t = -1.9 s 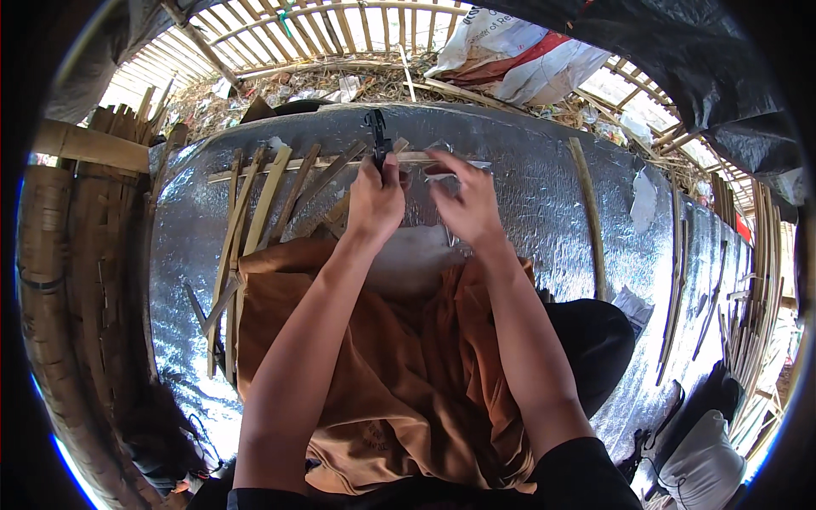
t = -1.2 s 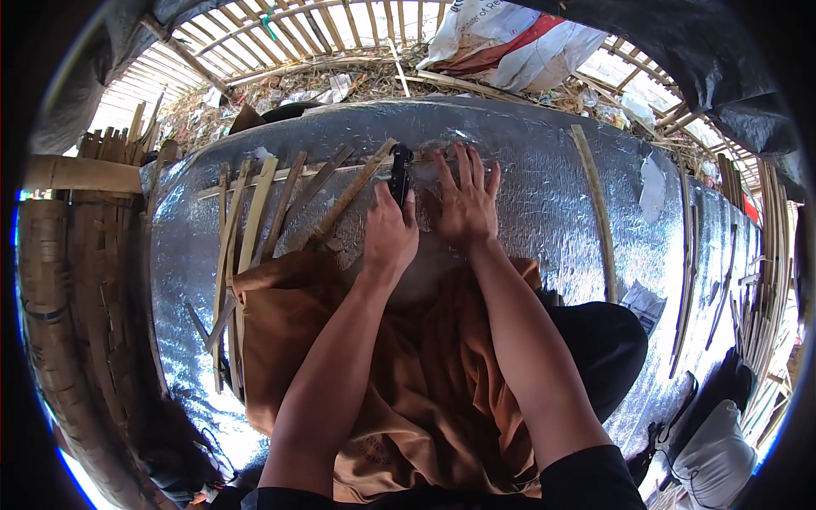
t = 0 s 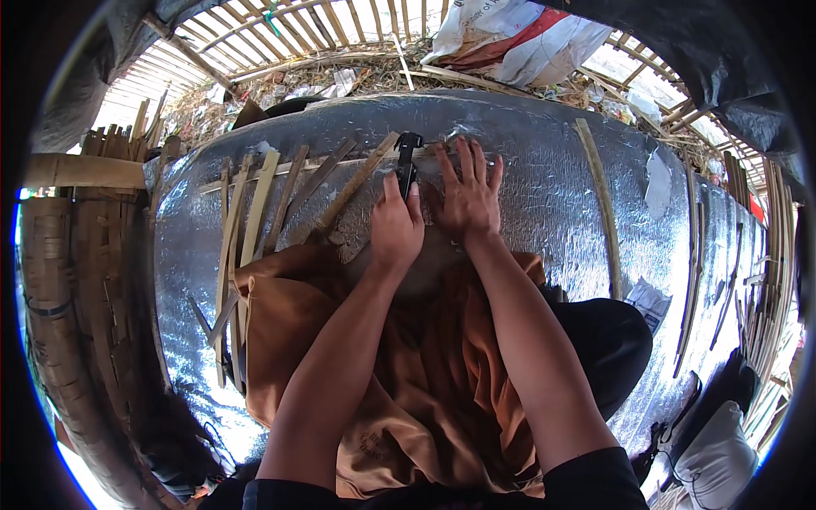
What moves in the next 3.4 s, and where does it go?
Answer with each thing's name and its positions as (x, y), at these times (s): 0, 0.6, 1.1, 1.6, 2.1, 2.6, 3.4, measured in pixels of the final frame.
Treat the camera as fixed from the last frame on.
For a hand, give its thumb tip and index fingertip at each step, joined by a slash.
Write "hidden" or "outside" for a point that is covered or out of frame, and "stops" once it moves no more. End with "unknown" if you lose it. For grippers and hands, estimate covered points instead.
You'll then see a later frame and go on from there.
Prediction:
black multi-tool claw hammer: (407, 161) (410, 167) (416, 162) (415, 163) (383, 169) (398, 177) (410, 170)
left hand: (413, 185)/(395, 170) (416, 192)/(399, 176) (421, 190)/(401, 172) (419, 189)/(403, 175) (392, 179)/(393, 190) (405, 183)/(421, 193) (415, 177)/(431, 185)

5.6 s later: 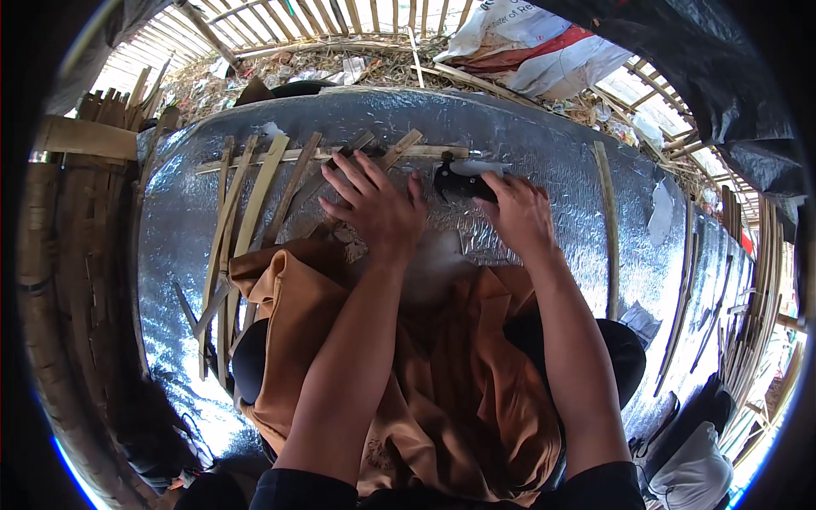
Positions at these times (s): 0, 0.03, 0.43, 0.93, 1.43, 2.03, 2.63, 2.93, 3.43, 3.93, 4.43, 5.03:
black multi-tool claw hammer: (464, 185) (464, 185) (465, 188) (467, 182) (467, 186) (468, 180) (468, 178) (474, 177) (491, 161) (495, 158) (492, 160) (488, 159)
left hand: (411, 175)/(356, 153) (411, 175)/(356, 153) (410, 175)/(356, 153) (411, 176)/(356, 153) (411, 175)/(357, 153) (412, 174)/(356, 153) (422, 174)/(430, 138) (428, 175)/(425, 141) (445, 169)/(438, 144) (441, 154)/(436, 147) (438, 143)/(431, 139) (436, 141)/(427, 138)
right hand: (479, 204)/(486, 177) (481, 203)/(488, 176) (488, 198)/(491, 175) (488, 200)/(487, 175) (488, 201)/(488, 175) (483, 197)/(491, 171) (484, 196)/(492, 170) (486, 195)/(494, 172) (494, 184)/(508, 165) (493, 180)/(508, 165) (491, 182)/(506, 164) (484, 183)/(497, 169)

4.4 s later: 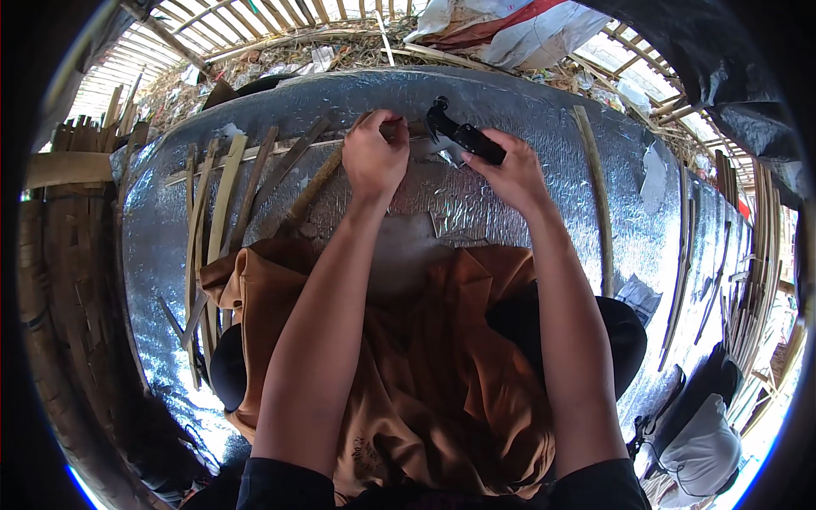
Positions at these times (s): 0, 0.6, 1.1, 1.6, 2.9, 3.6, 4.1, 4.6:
black multi-tool claw hammer: (463, 135) (458, 134) (449, 127) (448, 124) (451, 139) (445, 130) (454, 121) (455, 119)
left hand: (402, 123)/(395, 120) (399, 121)/(391, 119) (402, 125)/(397, 123) (401, 124)/(395, 123) (415, 124)/(412, 122) stops
right hand: (463, 158)/(479, 138) (456, 160)/(469, 144) (457, 147)/(475, 137) (455, 146)/(474, 137) (452, 165)/(466, 150) (448, 160)/(465, 141) (448, 158)/(467, 138) (452, 155)/(470, 135)

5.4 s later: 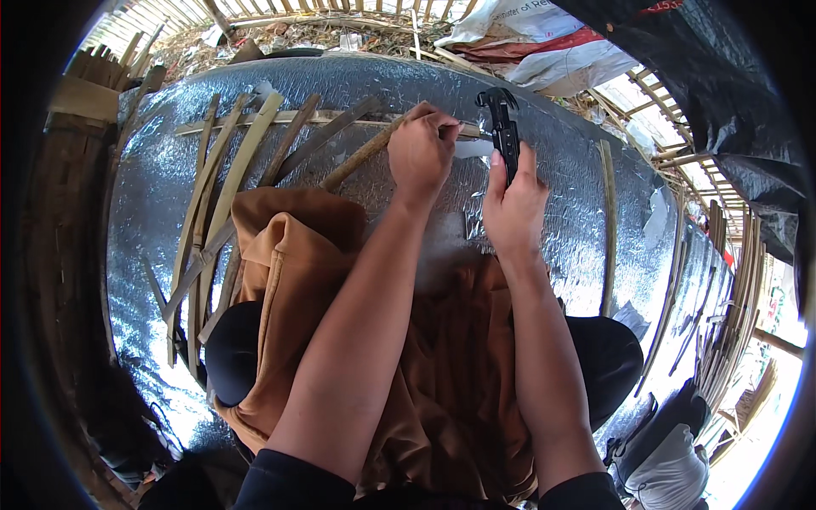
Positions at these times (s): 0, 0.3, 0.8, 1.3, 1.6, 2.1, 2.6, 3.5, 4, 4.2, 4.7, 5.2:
black multi-tool claw hammer: (504, 129) (514, 142) (514, 142) (505, 136) (488, 135) (485, 137) (509, 127) (506, 127) (503, 129) (484, 142) (484, 138) (513, 126)
right hand: (494, 157)/(512, 144) (506, 157)/(511, 157) (506, 156)/(511, 159) (499, 156)/(510, 150) (484, 164)/(503, 143) (480, 169)/(498, 153) (493, 160)/(517, 141) (489, 162)/(515, 139) (493, 164)/(520, 141) (485, 170)/(509, 146) (493, 163)/(516, 140) (499, 158)/(527, 131)

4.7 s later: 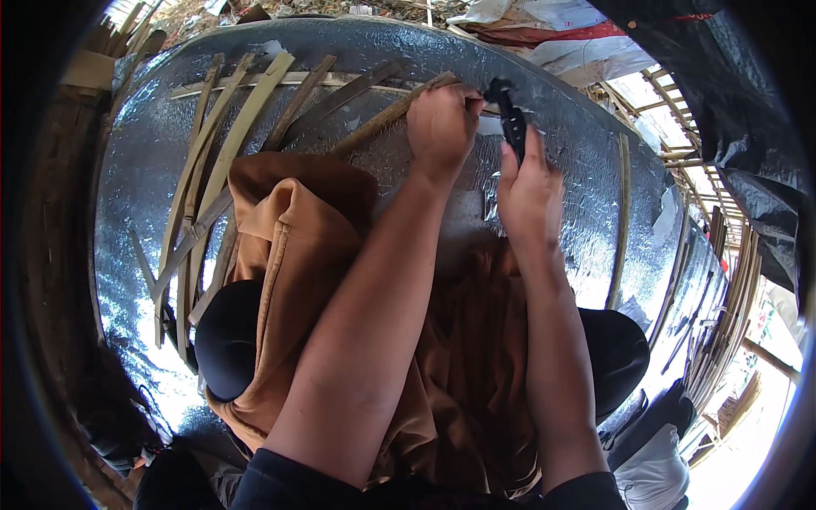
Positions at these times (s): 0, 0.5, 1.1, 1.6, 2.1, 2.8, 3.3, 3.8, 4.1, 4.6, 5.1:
black multi-tool claw hammer: (511, 117) (546, 108) (543, 108) (550, 104) (551, 103) (521, 120) (538, 109) (550, 125) stops
right hand: (519, 144)/(545, 123) (528, 140)/(559, 115) (521, 139)/(548, 115) (531, 136)/(557, 113) (538, 134)/(569, 106) (518, 147)/(539, 122) (537, 134)/(570, 108) (543, 142)/(548, 137) (546, 136)/(542, 136) stops

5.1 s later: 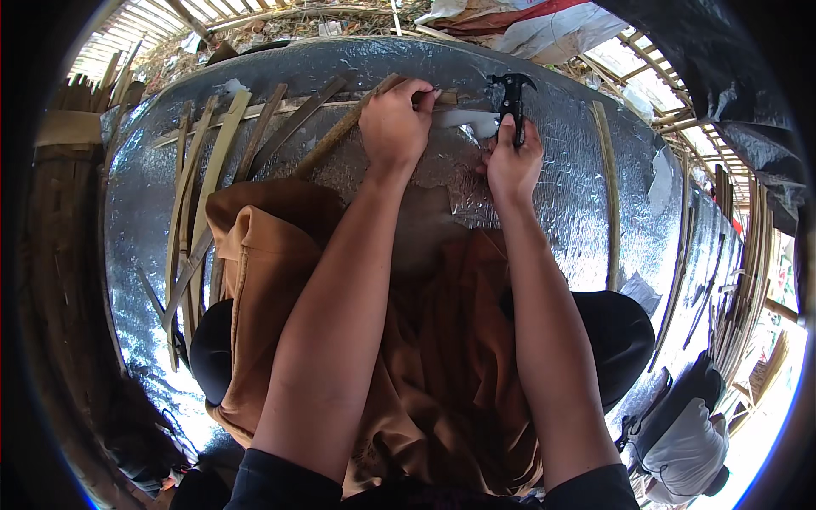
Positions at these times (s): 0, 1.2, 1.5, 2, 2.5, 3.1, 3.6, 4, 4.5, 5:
black multi-tool claw hammer: (513, 105) (470, 99) (474, 95) (499, 88) (477, 94) (496, 89) (496, 84) (457, 108) (483, 91) (495, 91)
right hand: (504, 118)/(510, 120) (466, 129)/(486, 101) (469, 132)/(492, 102) (481, 124)/(512, 93) (468, 127)/(495, 90) (479, 123)/(514, 88) (480, 117)/(512, 85) (459, 136)/(480, 106) (473, 130)/(500, 97) (470, 130)/(497, 95)

